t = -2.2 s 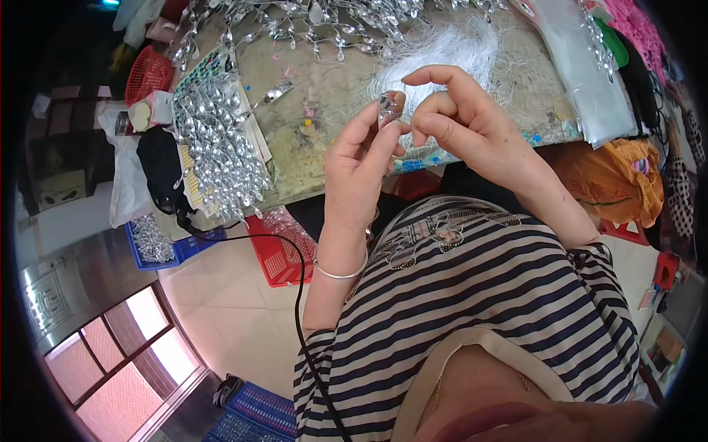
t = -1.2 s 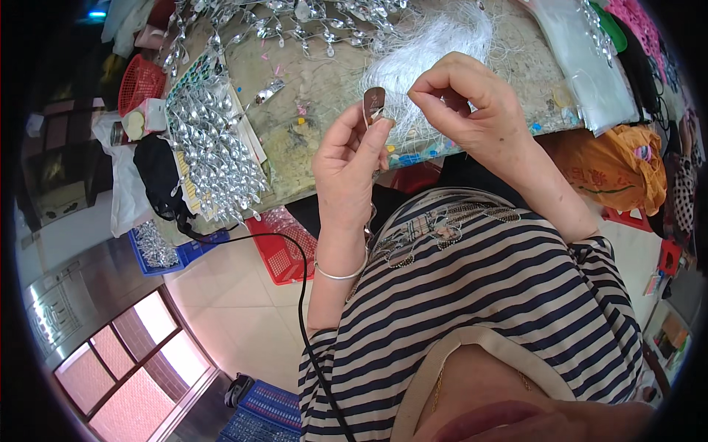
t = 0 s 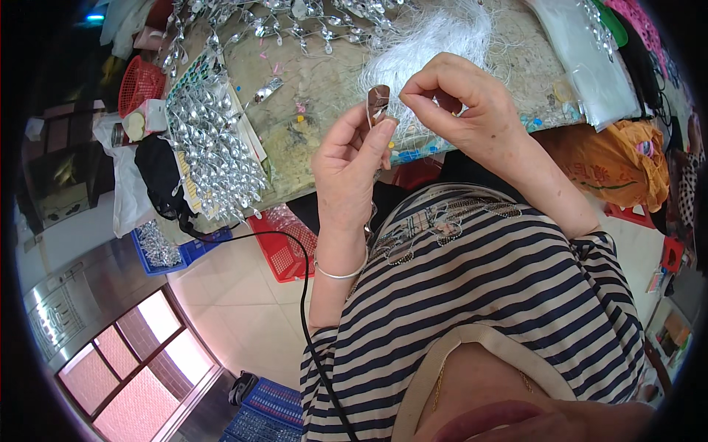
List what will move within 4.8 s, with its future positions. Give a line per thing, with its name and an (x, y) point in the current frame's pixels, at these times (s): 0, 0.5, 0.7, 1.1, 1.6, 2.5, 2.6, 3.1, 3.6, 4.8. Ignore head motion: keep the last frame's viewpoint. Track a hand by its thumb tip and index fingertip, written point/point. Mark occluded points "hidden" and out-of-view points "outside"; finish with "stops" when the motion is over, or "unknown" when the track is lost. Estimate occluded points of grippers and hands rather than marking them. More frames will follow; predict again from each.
twisted silver ornament: (377, 106) (387, 109) (383, 159) (367, 178) (308, 247) (304, 220) (303, 222) (306, 218) (314, 215) (312, 218)
thin white string: (394, 97) (396, 96) (396, 110) (398, 130) (395, 141) (381, 143) (380, 141) (385, 137) (397, 136) (394, 136)
left hand: (388, 126)/(376, 100) (398, 135)/(383, 97) (411, 145)/(404, 117) (402, 165)/(399, 135) (388, 163)/(394, 159) (374, 154)/(380, 146) (369, 155)/(376, 147) (377, 150)/(386, 140) (393, 154)/(401, 145) (377, 153)/(391, 146)
right hand: (414, 100)/(415, 94) (410, 106)/(407, 94) (411, 112)/(406, 103) (402, 121)/(400, 125) (401, 141)/(397, 141) (390, 137)/(394, 134) (392, 132)/(395, 130) (397, 131)/(395, 128) (398, 121)/(396, 124) (401, 118)/(388, 126)

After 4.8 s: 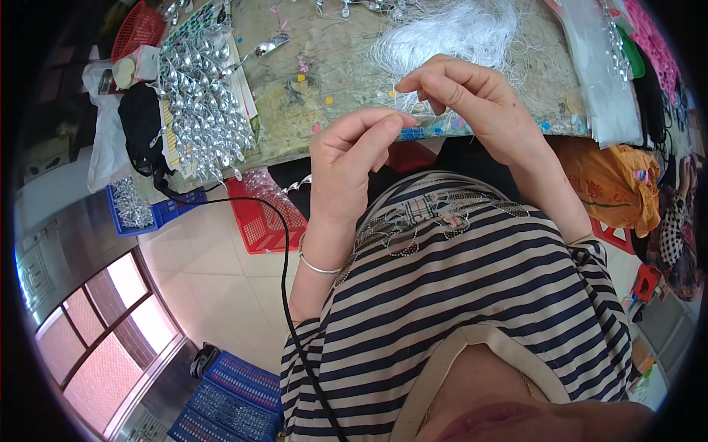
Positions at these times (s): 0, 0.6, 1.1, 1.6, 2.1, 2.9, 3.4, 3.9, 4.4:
twisted silver ornament: (304, 181) (306, 183) (308, 182) (295, 182) (316, 191) (310, 221) (315, 223) (311, 228) (315, 223)
thin white string: (412, 105) (410, 124) (412, 124) (420, 107) (473, 84) (407, 117) (409, 119) (407, 122) (404, 120)
left hand: (390, 120)/(405, 116) (389, 133)/(407, 135) (397, 134)/(412, 135) (391, 130)/(393, 115) (437, 129)/(437, 121) (393, 123)/(401, 120) (398, 129)/(396, 128) (399, 131)/(403, 129) (397, 133)/(394, 128)
right hand: (423, 86)/(405, 93) (423, 130)/(400, 111) (419, 124)/(409, 118) (447, 95)/(446, 91) (509, 76)/(497, 91) (418, 141)/(414, 132) (422, 114)/(423, 114) (411, 110)/(404, 111) (423, 125)/(416, 114)

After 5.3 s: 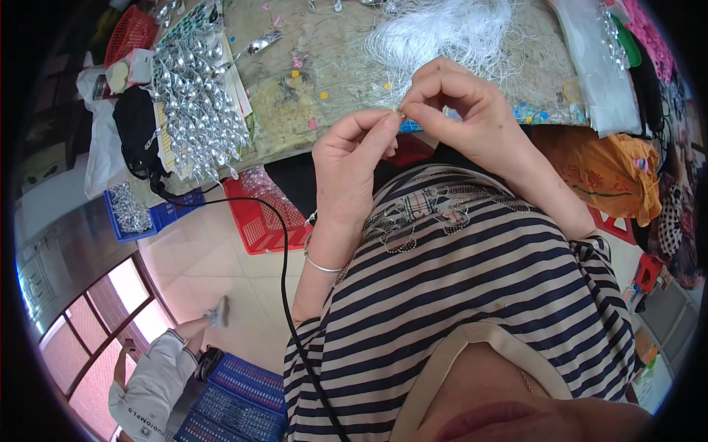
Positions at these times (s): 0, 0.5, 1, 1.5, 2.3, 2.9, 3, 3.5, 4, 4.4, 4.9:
twisted silver ornament: (312, 218) (312, 218) (313, 221) (316, 215) (295, 224) (326, 88) (303, 55) (228, 77) (200, 86) hidden hidden
thin white string: (399, 112) (396, 113) (403, 114) (405, 110) (411, 136) (339, 68) (330, 61) (296, 35) hidden hidden hidden
left hand: (393, 122)/(396, 115) (392, 121)/(390, 115) (398, 125)/(396, 119) (400, 123)/(399, 115) (385, 170)/(389, 164) (293, 145)/(287, 136) (256, 117)/(252, 106) (195, 119)/(189, 103) (167, 120)/(163, 117) (177, 114)/(164, 118) (163, 123)/(162, 125)
right hand: (415, 114)/(412, 109) (411, 119)/(405, 109) (418, 113)/(411, 109) (416, 104)/(408, 107) (480, 36)/(477, 49) (531, 6)/(518, 6) (510, 10)/(497, 13) (372, 26)/(367, 38) (351, 42)/(347, 51) (363, 81)/(349, 78) (397, 74)/(387, 75)

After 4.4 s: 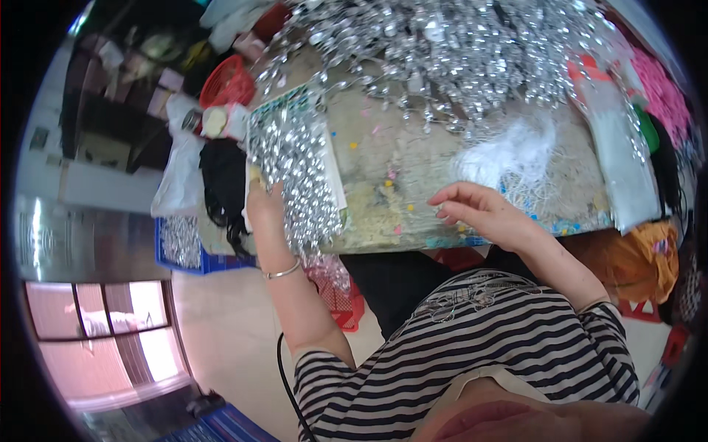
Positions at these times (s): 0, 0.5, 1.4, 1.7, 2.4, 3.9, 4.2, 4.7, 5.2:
twisted silver ornament: hidden hidden hidden hidden (527, 130) (457, 251) (464, 250) (455, 250) (459, 254)
left hand: (275, 185)/(260, 183) (265, 189)/(261, 191) (435, 281)/(436, 274) (431, 283)/(432, 275) (438, 252)/(440, 243) (455, 261)/(460, 252) (459, 263)/(463, 253) (454, 263)/(457, 251) (454, 269)/(457, 257)
right hand: (448, 205)/(436, 200) (470, 200)/(461, 199) (464, 11)/outside (494, 67)/(482, 52) (560, 178)/(551, 169) (565, 192)/(565, 181) (559, 175)/(559, 167) (562, 183)/(562, 175) (519, 241)/(513, 232)

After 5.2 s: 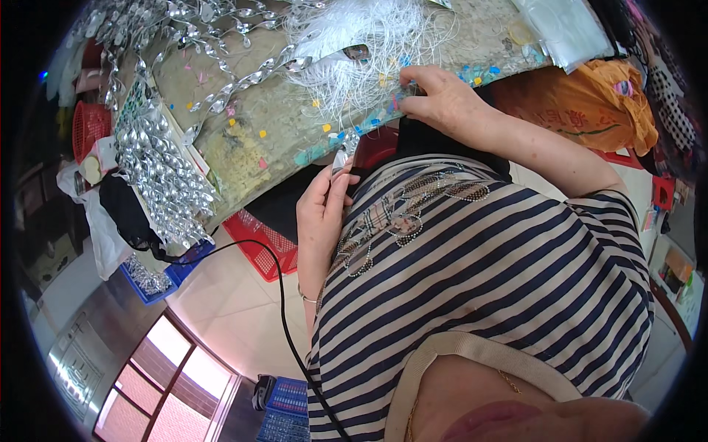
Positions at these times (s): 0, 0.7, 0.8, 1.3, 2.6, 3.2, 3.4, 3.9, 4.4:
twisted silver ornament: (344, 157) (317, 132) (309, 118) (284, 113) (307, 124) (315, 135) (265, 241) (272, 247) (275, 247)
thin white string: hidden hidden (348, 70) (285, 93) (307, 92) (317, 122) (317, 123) (322, 124) hidden
left hand: (344, 177)/(345, 160) (316, 157)/(322, 132) (310, 149)/(315, 124) (301, 146)/(275, 110) (314, 151)/(299, 113) (317, 161)/(309, 122) (319, 165)/(315, 126) (333, 176)/(330, 139) (332, 147)/(331, 129)
right hand: (419, 111)/(403, 104) outside (362, 45)/(342, 49) (302, 105)/(284, 83) (305, 114)/(295, 92) (314, 116)/(308, 110) (316, 114)/(313, 112) (310, 95)/(313, 109) (295, 117)/(302, 125)

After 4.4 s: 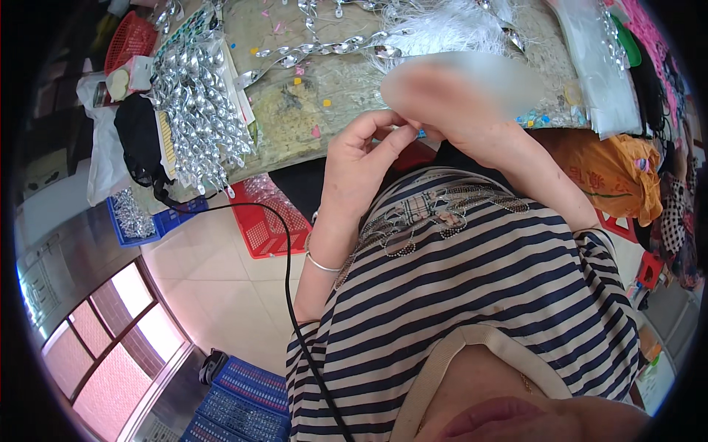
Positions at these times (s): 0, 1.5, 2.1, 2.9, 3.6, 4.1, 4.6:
thin white string: hidden (395, 110) (404, 105) (403, 109) (408, 120) (418, 119) (421, 131)
left hand: (407, 136)/(410, 120) (382, 125)/(384, 121) (384, 127)/(388, 122) (392, 124)/(394, 113) (405, 133)/(407, 124) (403, 133)/(405, 124) (412, 139)/(413, 135)
right hand: (399, 94)/(398, 105) (416, 105)/(407, 99) (427, 89)/(420, 90) (418, 106)/(408, 104) (417, 116)/(409, 112) (436, 101)/(418, 110) (430, 119)/(417, 121)

